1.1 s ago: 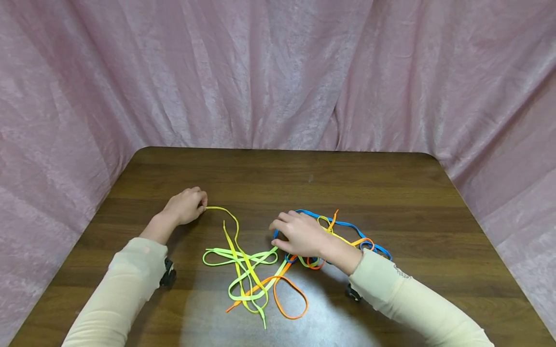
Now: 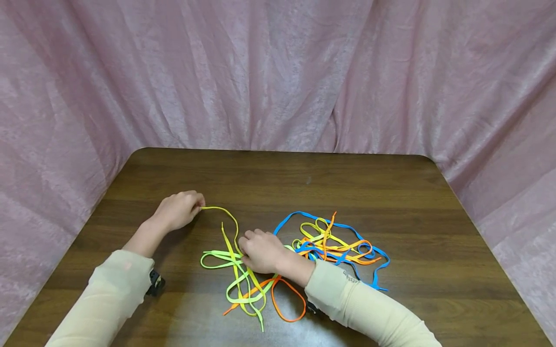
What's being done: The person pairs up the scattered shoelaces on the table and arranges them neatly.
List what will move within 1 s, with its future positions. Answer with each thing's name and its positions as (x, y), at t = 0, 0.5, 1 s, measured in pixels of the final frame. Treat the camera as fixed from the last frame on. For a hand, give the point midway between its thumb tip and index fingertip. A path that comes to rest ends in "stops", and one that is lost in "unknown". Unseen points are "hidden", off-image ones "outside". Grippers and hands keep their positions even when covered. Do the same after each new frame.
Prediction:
yellow shoelace: (248, 270) (259, 267) (259, 232)
left hand: (199, 207) (195, 208) (186, 207)
right hand: (245, 255) (245, 239) (253, 232)

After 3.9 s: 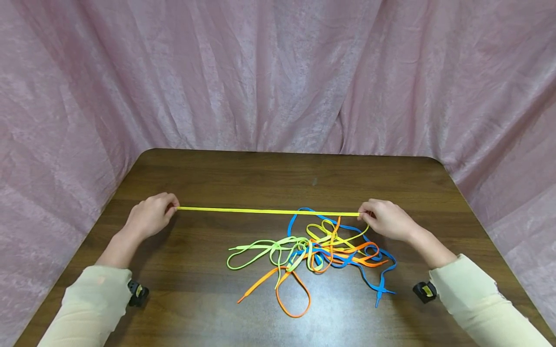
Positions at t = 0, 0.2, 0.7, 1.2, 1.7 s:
yellow shoelace: (282, 212) (282, 212) (286, 207) (292, 206) (294, 197)
left hand: (174, 208) (173, 208) (176, 207) (184, 206) (184, 197)
right hand: (357, 217) (364, 215) (385, 207) (396, 202) (397, 196)

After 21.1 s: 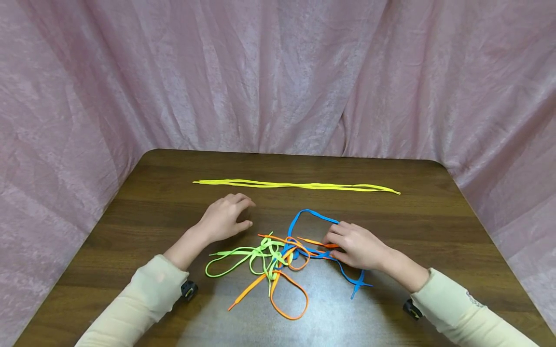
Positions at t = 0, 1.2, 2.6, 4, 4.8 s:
blue shoelace: (325, 255) (323, 253) (307, 246) (294, 220) (308, 211)
left hand: (251, 214) (290, 241) (298, 248) (251, 230) (223, 212)
right hand: (325, 249) (320, 236) (335, 221) (389, 213) (408, 214)

